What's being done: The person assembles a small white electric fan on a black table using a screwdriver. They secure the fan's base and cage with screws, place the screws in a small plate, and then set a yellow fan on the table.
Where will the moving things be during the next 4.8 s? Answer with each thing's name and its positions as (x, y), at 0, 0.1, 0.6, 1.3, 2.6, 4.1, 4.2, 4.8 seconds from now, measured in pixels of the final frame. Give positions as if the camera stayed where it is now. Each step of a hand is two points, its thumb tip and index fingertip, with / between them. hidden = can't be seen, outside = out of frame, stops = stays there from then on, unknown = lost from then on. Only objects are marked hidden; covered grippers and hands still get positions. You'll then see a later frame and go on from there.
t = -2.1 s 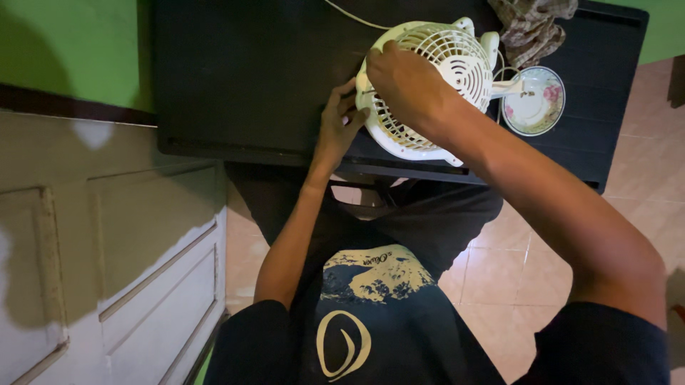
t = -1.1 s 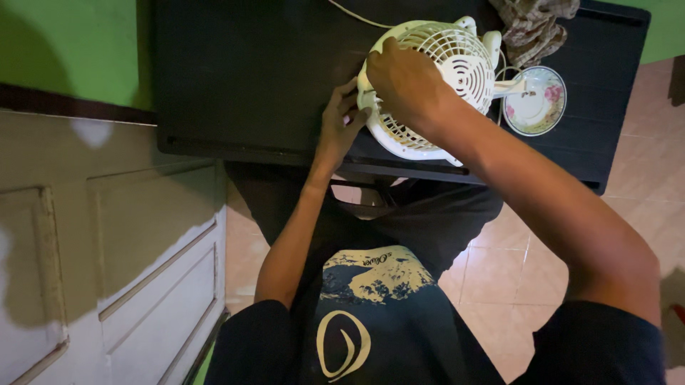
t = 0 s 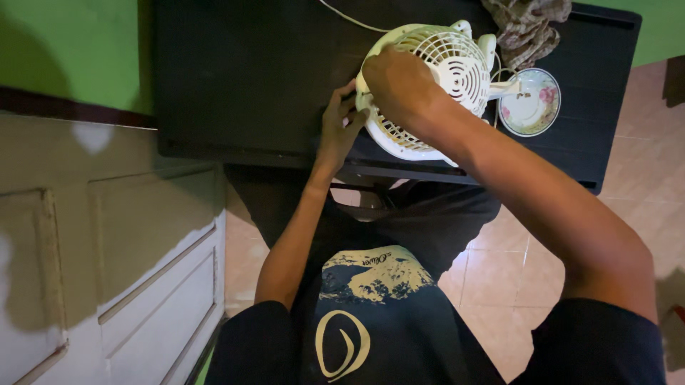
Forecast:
thin screwdriver: (372, 91) (372, 92) (374, 91) (376, 93) (375, 95) (375, 95) (371, 97) (460, 55)
left hand: (368, 114)/(358, 82) (368, 114)/(358, 83) (368, 113)/(357, 83) (370, 114)/(359, 83) (371, 117)/(360, 87) (369, 119)/(358, 91) (369, 118)/(358, 90) (364, 109)/(357, 99)
right hand: (386, 95)/(381, 77) (387, 91)/(381, 83) (389, 87)/(382, 73) (389, 91)/(383, 80) (385, 101)/(383, 89) (382, 93)/(388, 85) (377, 96)/(387, 89) (460, 69)/(460, 61)

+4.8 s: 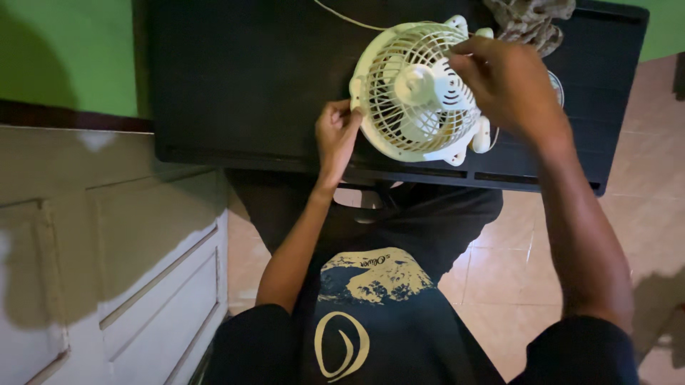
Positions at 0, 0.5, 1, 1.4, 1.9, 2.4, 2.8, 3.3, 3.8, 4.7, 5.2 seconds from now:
small white electric fan: (420, 91) (413, 89) (405, 85) (402, 86) (400, 87) (401, 85) (406, 85) stops
thin screwdriver: (455, 51) (552, 96) (544, 118) (536, 95) (559, 82) (553, 105) (473, 128) (412, 156) (408, 153) (460, 164) (447, 151)
left hand: (361, 108)/(354, 98) (348, 93)/(347, 99) (336, 80)/(333, 84) (340, 107)/(345, 105) (347, 123)/(360, 122) (353, 134)/(365, 128) (366, 143)/(374, 136) (374, 147)/(380, 139) (375, 146)/(378, 138) (377, 145)/(380, 136) (391, 154)/(384, 138)
right hand: (456, 66)/(455, 57) (541, 117)/(542, 109) (537, 135)/(538, 135) (528, 102)/(535, 97) (546, 102)/(548, 104) (534, 121)/(531, 121) (458, 151)/(458, 146) (413, 159)/(420, 156) (413, 159)/(418, 151) (466, 179)/(464, 159) (482, 161)/(463, 143)

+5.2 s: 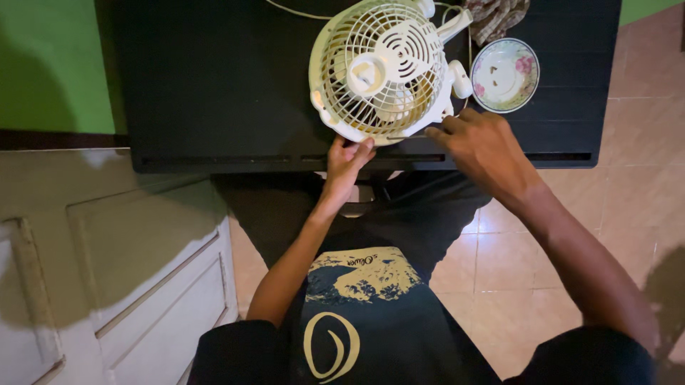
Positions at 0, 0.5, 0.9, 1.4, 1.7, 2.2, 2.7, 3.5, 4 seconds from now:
thin screwdriver: (415, 136) (410, 137) (398, 138) (387, 139) (388, 140) (396, 138) (402, 138) stops
left hand: (368, 143)/(362, 128) (370, 144)/(364, 128) (371, 143)/(365, 128) (372, 144)/(366, 129) (374, 142)/(370, 127) (383, 140)/(375, 123) stops
right hand: (451, 143)/(430, 126) (445, 143)/(428, 129) (425, 145)/(420, 137) (408, 141)/(408, 135) (407, 153)/(413, 151) (410, 157)/(411, 152) (427, 156)/(429, 154) stops

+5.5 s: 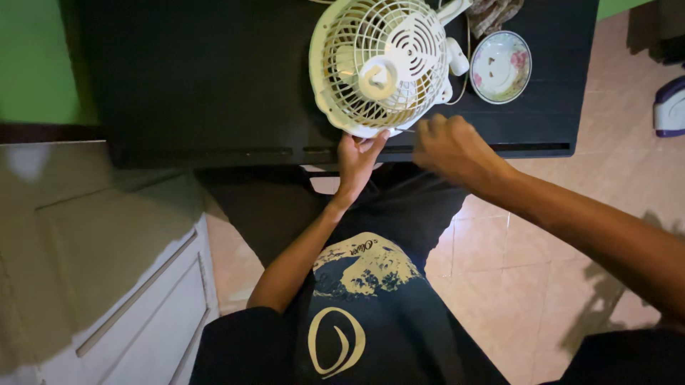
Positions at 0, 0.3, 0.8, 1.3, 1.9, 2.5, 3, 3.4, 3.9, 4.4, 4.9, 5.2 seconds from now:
right hand: (438, 147)/(441, 144) (425, 154)/(424, 149) (435, 151)/(438, 148) (425, 148)/(424, 132) (424, 145)/(423, 134) (425, 148)/(428, 145) (432, 153)/(437, 149) (421, 148)/(419, 136) (429, 153)/(431, 149) (427, 151)/(432, 149) (422, 136)/(423, 129) (422, 151)/(422, 147)

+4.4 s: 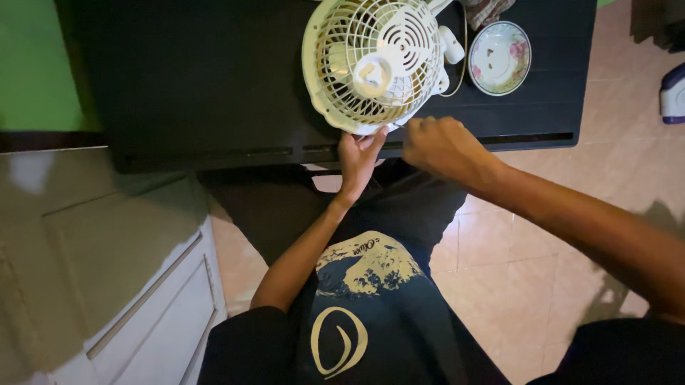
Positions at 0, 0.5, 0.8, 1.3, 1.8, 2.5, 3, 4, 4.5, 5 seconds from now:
small white electric fan: (374, 58) (374, 57) (372, 59) (373, 60) (348, 63) (353, 66) (350, 69) (371, 63) stops
thin screwdriver: (405, 127) (411, 127) (404, 127) (469, 116) (524, 64) (504, 63) (438, 75) (430, 33) (433, 26) (469, 55)
left hand: (384, 131)/(375, 115) (384, 131)/(375, 116) (383, 130)/(374, 114) (367, 131)/(361, 116) (300, 109)/(300, 95) (282, 41)/(292, 30) (298, 7)/(307, 4) (410, 40)/outside (416, 38)/outside (418, 40)/outside
right hand: (424, 147)/(429, 144) (419, 133)/(420, 125) (419, 147)/(420, 143) (471, 129)/(477, 123) (521, 88)/(527, 82) (499, 75)/(500, 74) (431, 96)/(423, 98) (430, 55)/(433, 56) (425, 53)/(430, 55) (480, 66)/(479, 52)

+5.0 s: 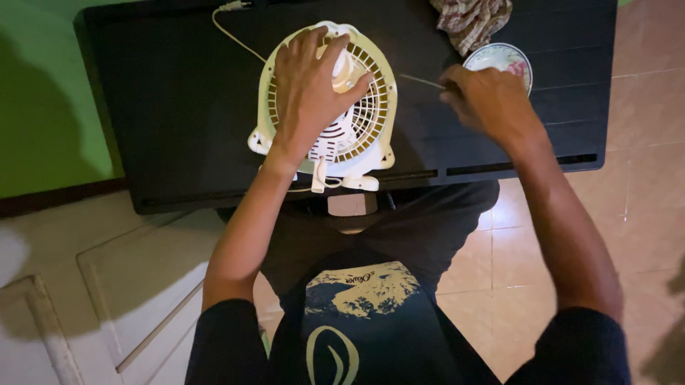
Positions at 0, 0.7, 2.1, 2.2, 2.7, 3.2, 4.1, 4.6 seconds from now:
small white electric fan: (326, 105) (330, 106) (332, 105) (332, 105) (328, 107) (331, 108) (332, 118) (330, 107)
thin screwdriver: (430, 83) (419, 86) (412, 86) (411, 86) (387, 90) (390, 91) (405, 106) (395, 144)
left hand: (367, 77)/(341, 38) (367, 80)/(344, 40) (370, 82)/(345, 43) (371, 82)/(346, 43) (374, 78)/(348, 39) (377, 81)/(352, 41) (385, 95)/(370, 56) (380, 72)/(349, 32)
right hand: (442, 93)/(441, 79) (443, 89)/(431, 81) (437, 88)/(442, 92) (436, 90)/(440, 94) (404, 103)/(405, 99) (416, 102)/(413, 100) (407, 111)/(412, 102) (405, 164)/(412, 164)

